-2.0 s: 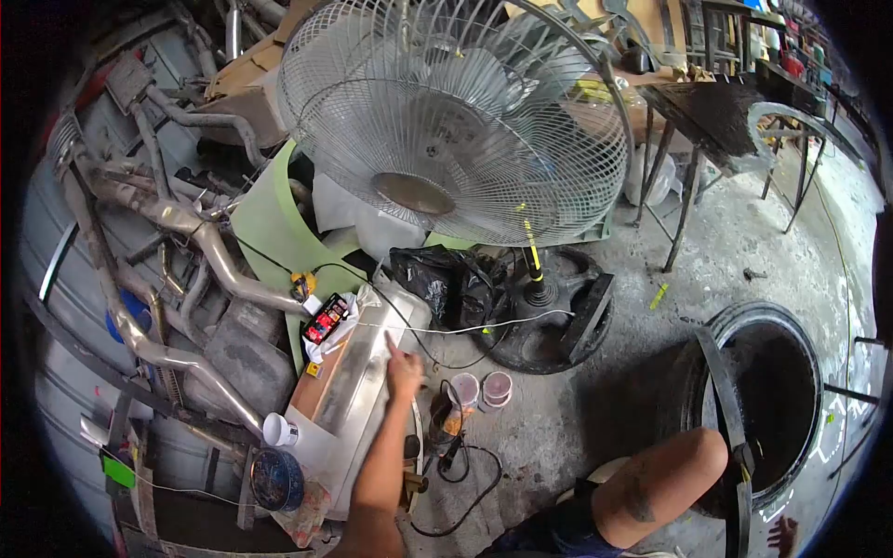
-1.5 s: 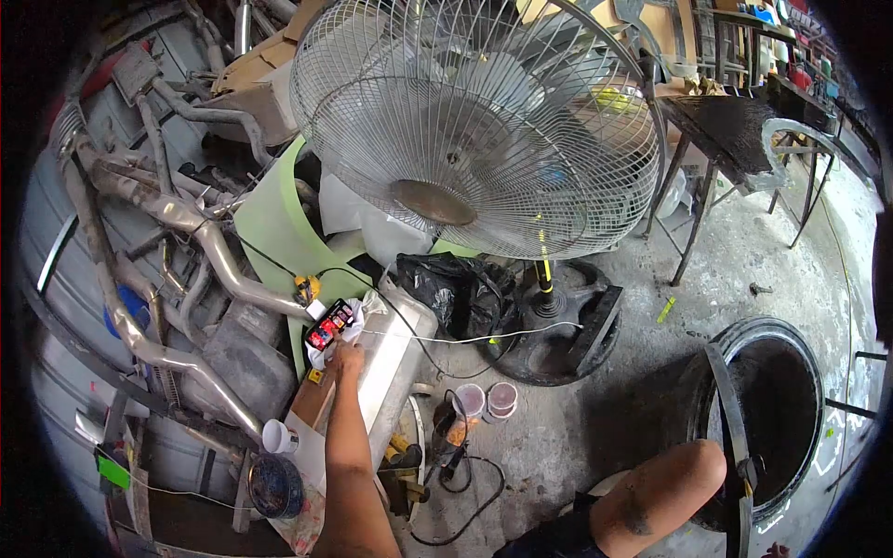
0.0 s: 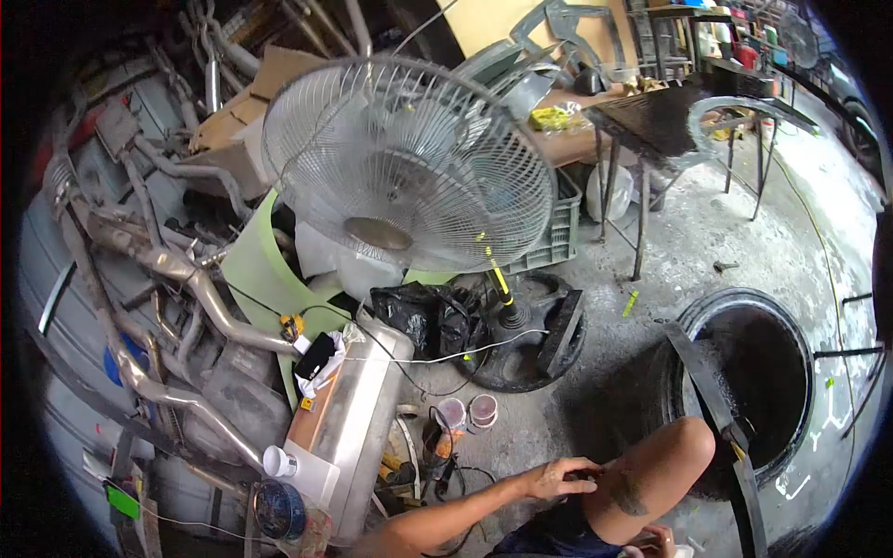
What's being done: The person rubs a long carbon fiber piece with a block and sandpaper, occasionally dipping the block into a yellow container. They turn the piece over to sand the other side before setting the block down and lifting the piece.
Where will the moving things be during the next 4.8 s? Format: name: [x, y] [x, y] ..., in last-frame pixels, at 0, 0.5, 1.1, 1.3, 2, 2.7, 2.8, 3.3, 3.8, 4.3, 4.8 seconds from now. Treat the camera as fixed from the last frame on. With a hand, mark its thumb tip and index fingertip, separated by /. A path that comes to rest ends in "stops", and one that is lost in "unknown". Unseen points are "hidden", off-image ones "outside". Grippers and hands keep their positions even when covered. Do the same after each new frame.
sanding block wrapped in sandpaper: [735, 439] [735, 439] [735, 439] [735, 439] [735, 439] [735, 439] [735, 439] [735, 439] [740, 439] [763, 435] [793, 528]
left hand: [592, 487]/[602, 470] [588, 523]/[587, 513] [631, 485]/[629, 481] [592, 490]/[592, 484] [703, 472]/[701, 471] outside outside outside/[700, 551] [728, 463]/[759, 418] [765, 448]/[766, 435] [804, 516]/[799, 525]
right hand: [639, 547]/[653, 530] outside [673, 541]/[677, 544] [675, 538]/[677, 539] outside unknown

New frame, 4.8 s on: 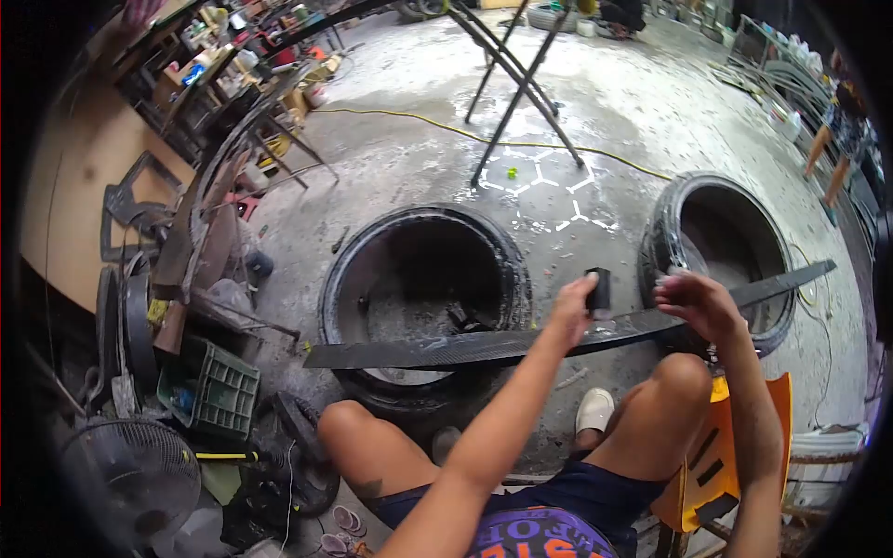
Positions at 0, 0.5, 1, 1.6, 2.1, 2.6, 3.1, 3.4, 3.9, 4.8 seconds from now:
long black carbon fiber piece: [586, 336] [570, 339] [518, 344] [515, 352] [532, 348] [537, 351] [535, 353] [538, 354] [537, 355] [533, 358]
sanding block wrapped in sandpaper: [597, 290] [423, 322] [385, 353] [385, 358] [358, 367] [347, 365] [308, 362] [326, 359] [293, 357] [343, 353]
left hand: [591, 274]/[602, 280] [432, 317]/[423, 312] [398, 352]/[384, 344] [387, 359]/[373, 352] [353, 360]/[345, 358] [353, 364]/[343, 357] [318, 357]/[313, 353] [335, 356]/[329, 349] [301, 352]/[297, 350] [347, 346]/[343, 342]
right hand: [688, 274]/[668, 288] [547, 318]/[572, 330] [492, 332]/[520, 332] [502, 374]/[491, 332] [509, 376]/[501, 336] stops

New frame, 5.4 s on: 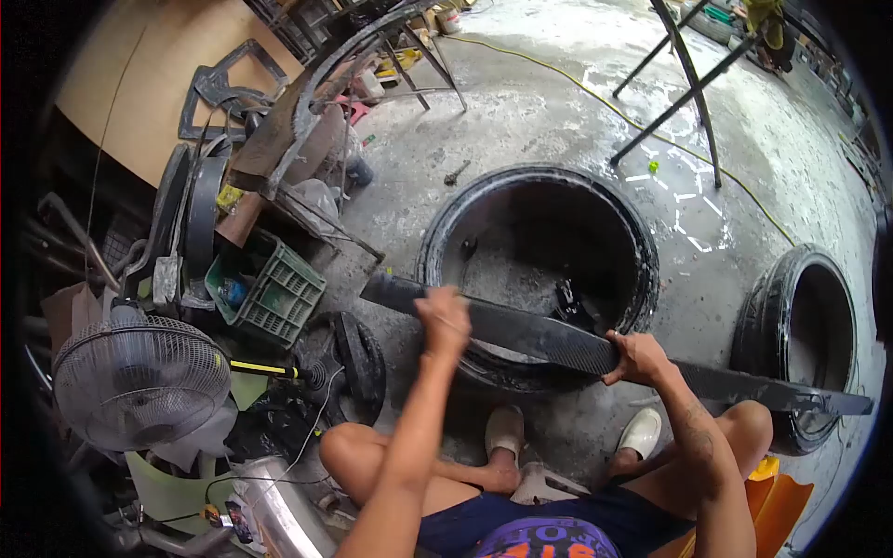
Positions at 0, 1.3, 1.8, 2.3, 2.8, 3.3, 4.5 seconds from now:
long black carbon fiber piece: [607, 357] [641, 365] [609, 356] [607, 357] [608, 356] [606, 358] [598, 359]
sanding block wrapped in sandpaper: [444, 303] [472, 308] [437, 300] [432, 297] [472, 304] [507, 313] hidden
left hand: [473, 306]/[471, 299] [494, 317]/[486, 307] [470, 306]/[466, 305] [457, 295]/[454, 292] [490, 300]/[488, 297] [522, 311]/[518, 306] [428, 342]/[412, 292]

